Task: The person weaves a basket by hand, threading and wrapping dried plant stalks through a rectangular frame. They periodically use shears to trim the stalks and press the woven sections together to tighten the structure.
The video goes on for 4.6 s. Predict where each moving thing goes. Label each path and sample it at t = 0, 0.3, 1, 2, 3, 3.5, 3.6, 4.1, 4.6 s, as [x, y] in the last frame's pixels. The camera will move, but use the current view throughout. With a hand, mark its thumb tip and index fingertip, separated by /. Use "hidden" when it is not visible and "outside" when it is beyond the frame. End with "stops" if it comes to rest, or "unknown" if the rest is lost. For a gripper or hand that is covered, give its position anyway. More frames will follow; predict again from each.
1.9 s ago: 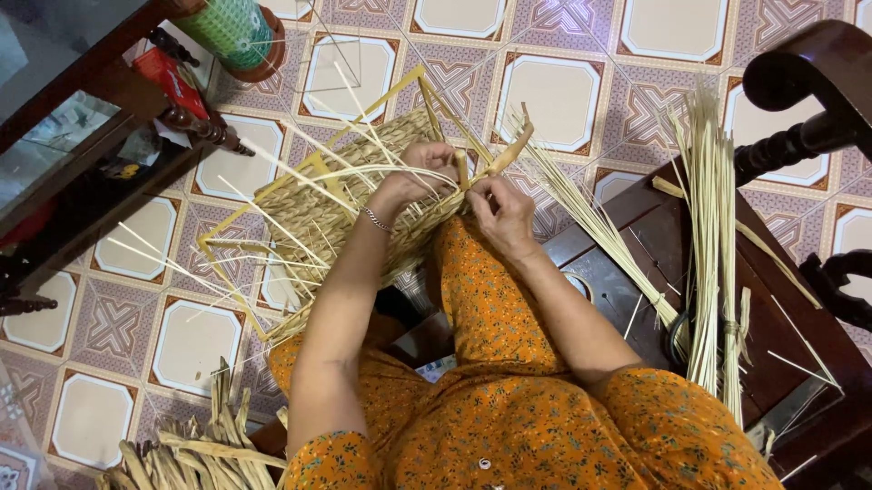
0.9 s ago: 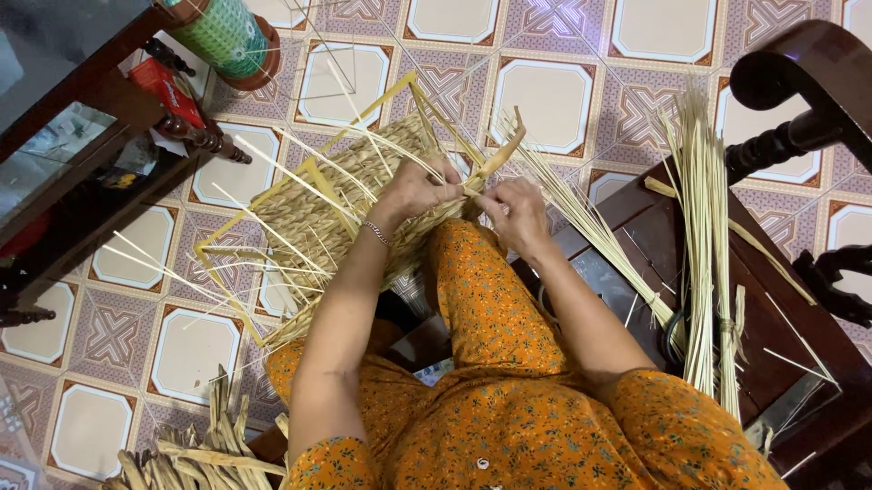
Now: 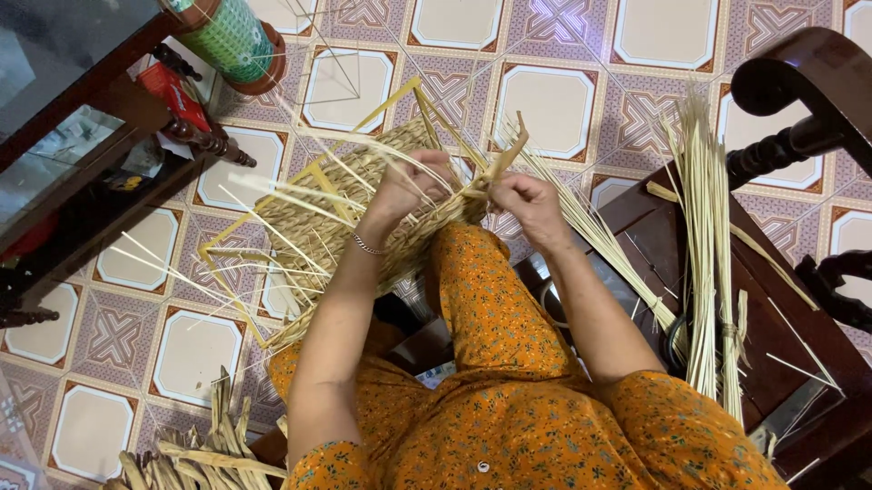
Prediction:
left hand: [445, 174]/[449, 160] [456, 182]/[452, 154] [464, 169]/[463, 160] [457, 180]/[468, 170] [476, 184]/[464, 174] [466, 160]/[452, 156] [462, 173]/[452, 156] [435, 157]/[445, 150] [460, 171]/[461, 156]
right hand: [492, 189]/[491, 193] [469, 181]/[483, 202] [479, 184]/[495, 182] [511, 190]/[511, 197] [505, 158]/[514, 157] [476, 174]/[484, 167] [473, 174]/[481, 167] [490, 176]/[503, 175] [481, 182]/[496, 184]

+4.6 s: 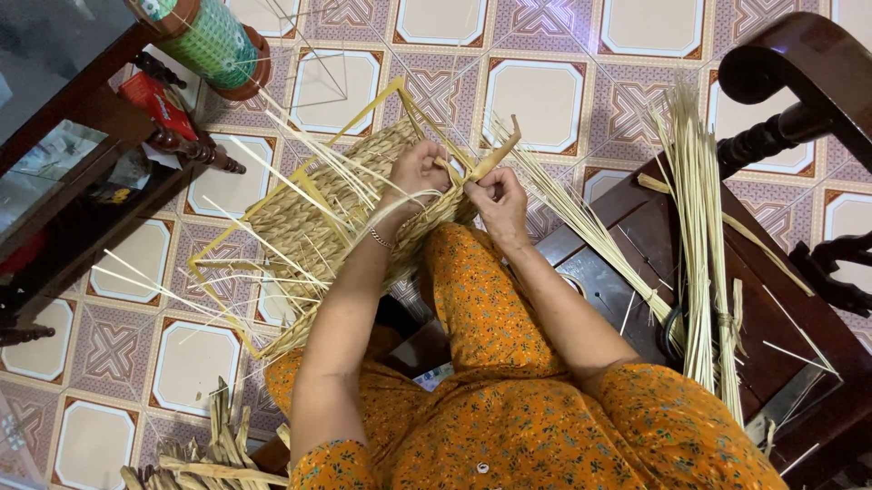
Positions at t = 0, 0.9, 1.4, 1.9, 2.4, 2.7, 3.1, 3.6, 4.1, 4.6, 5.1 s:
left hand: [447, 175]/[447, 160] [455, 180]/[458, 167] [450, 177]/[452, 160] [446, 176]/[455, 156] [449, 160]/[442, 144] [446, 162]/[445, 146] [435, 153]/[434, 160] [445, 164]/[448, 155] [450, 177]/[454, 159] [454, 177]/[455, 158] [460, 175]/[457, 160]
right hand: [468, 185]/[483, 187] [465, 193]/[477, 186] [512, 199]/[514, 204] [514, 160]/[535, 164] [487, 153]/[493, 151] [469, 184]/[483, 180] [468, 184]/[480, 177] [467, 184]/[482, 179] [466, 188]/[478, 185] stops

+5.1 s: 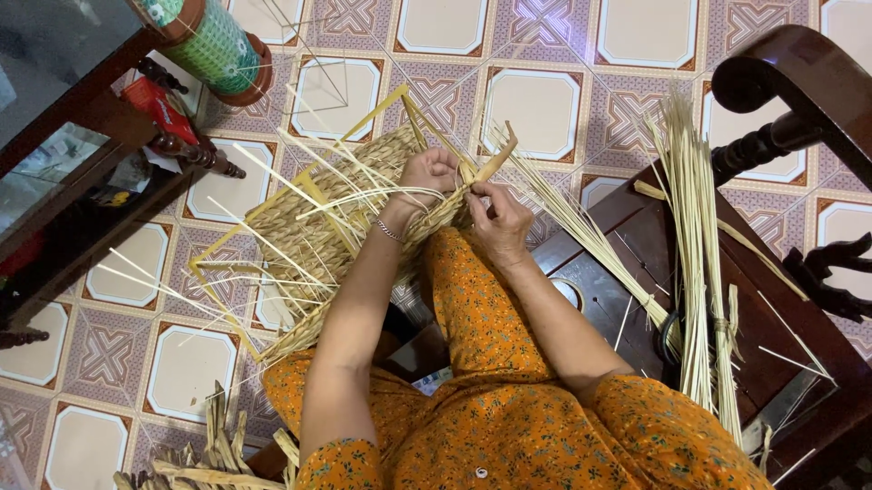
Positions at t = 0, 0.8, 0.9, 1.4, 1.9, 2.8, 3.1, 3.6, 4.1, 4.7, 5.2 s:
partly woven basket with yellow frame: [339, 225] [341, 224] [340, 223] [341, 221] [341, 221] [337, 217] [335, 221] [347, 215] [334, 215] [329, 205] [334, 223]
left hand: [461, 180]/[458, 165] [456, 177]/[455, 161] [455, 173]/[455, 164] [452, 186]/[462, 182] [462, 198]/[465, 185] [431, 172]/[431, 151] [372, 232]/[377, 216] [263, 326]/[254, 329] [243, 319]/[268, 318] [220, 326]/[241, 317] [242, 322]/[268, 324]
right hand: [469, 194]/[477, 187] [479, 191]/[481, 199] [497, 199]/[497, 206] [474, 213]/[479, 202] [493, 196]/[496, 201] [488, 183]/[490, 172] [480, 169]/[485, 164] [473, 137]/[482, 150] [460, 129]/[456, 142] [487, 124]/[472, 139] [455, 148]/[453, 161]

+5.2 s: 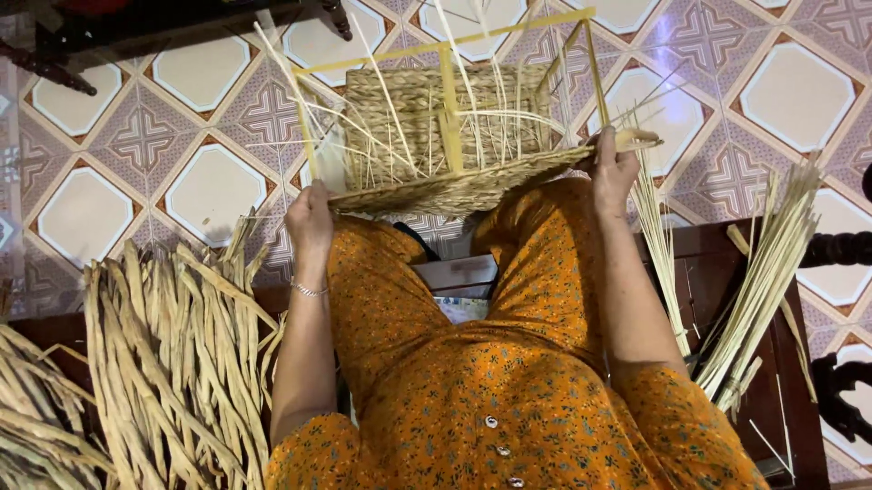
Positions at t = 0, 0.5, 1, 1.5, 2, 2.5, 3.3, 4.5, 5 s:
left hand: [318, 182]/[338, 198] [322, 160]/[338, 189] [331, 160]/[344, 191] [342, 176]/[348, 192] [350, 191]/[357, 217] [349, 193]/[357, 221] [412, 177]/[401, 185] [377, 120]/[353, 88] [399, 241]/[382, 213]
right hand: [610, 128]/[596, 140] [591, 113]/[580, 129] [585, 106]/[580, 120] [610, 140]/[610, 151] [450, 173]/[441, 162] [462, 150]/[455, 143] [467, 151]/[471, 137] [471, 156]/[472, 143] [473, 181]/[475, 167]

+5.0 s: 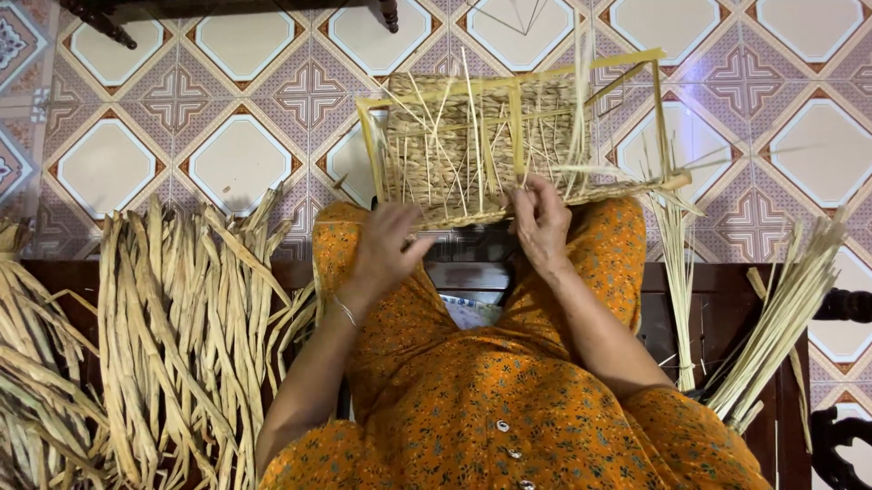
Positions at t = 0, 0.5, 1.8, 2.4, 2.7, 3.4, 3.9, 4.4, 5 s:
partly woven basket with yellow frame: [511, 150] [519, 162] [535, 181] [558, 172] [562, 171] [588, 176] [578, 185] [572, 186] [563, 151]
left hand: [431, 241]/[418, 211] [444, 251]/[437, 252] [424, 266]/[403, 256] [467, 255]/[462, 242] [466, 246]/[464, 228] [440, 225]/[441, 231] [466, 186]/[470, 176] [454, 177]/[459, 159] [340, 142]/[343, 137]
right hand: [516, 192]/[520, 178] [536, 213]/[540, 207] [545, 235]/[559, 229] [628, 213]/[634, 210] [631, 220]/[636, 214] [676, 235]/[684, 233] [674, 240]/[682, 236] [664, 242]/[671, 236] [609, 201]/[616, 198]

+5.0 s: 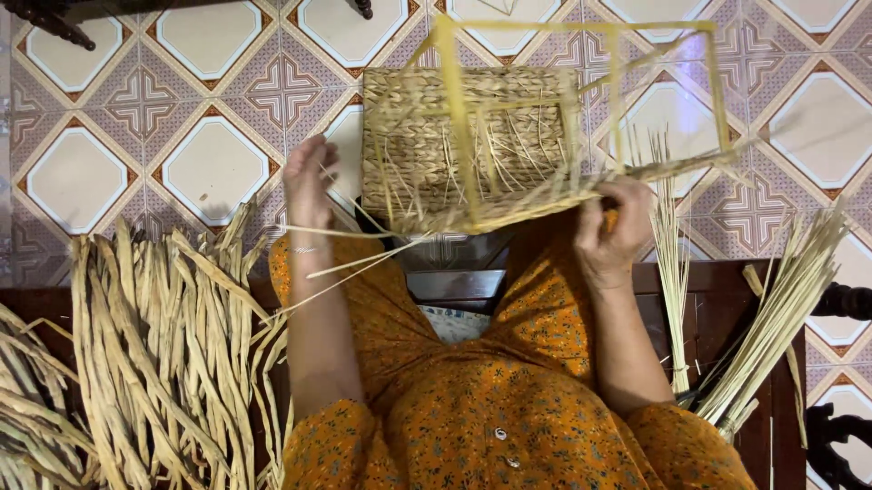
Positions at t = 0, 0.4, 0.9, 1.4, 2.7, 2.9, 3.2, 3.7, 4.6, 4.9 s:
partly woven basket with yellow frame: [545, 143] [513, 141] [534, 133] [545, 130] [522, 122] [490, 137] [484, 145] [498, 150] [487, 151] [487, 151]
single dried plant stalk: hidden hidden hidden hidden hidden hidden hidden hidden [256, 259] [299, 267]
left hand: [323, 144]/[326, 140] [373, 216]/[375, 205] [462, 246]/[436, 194] [434, 195]/[435, 174] [346, 162]/[375, 165] [353, 172]/[370, 188] [358, 182]/[370, 195] [366, 188]/[373, 201] [267, 273]/[261, 272] [290, 274]/[299, 268]
right hand: [592, 191]/[599, 188] [543, 171]/[551, 168] [597, 153]/[605, 151] [575, 177]/[588, 161] [690, 139]/[672, 128] [647, 142]/[631, 145] [644, 147]/[635, 156] [674, 144]/[667, 147] [558, 206]/[559, 203] [423, 265]/[413, 242]

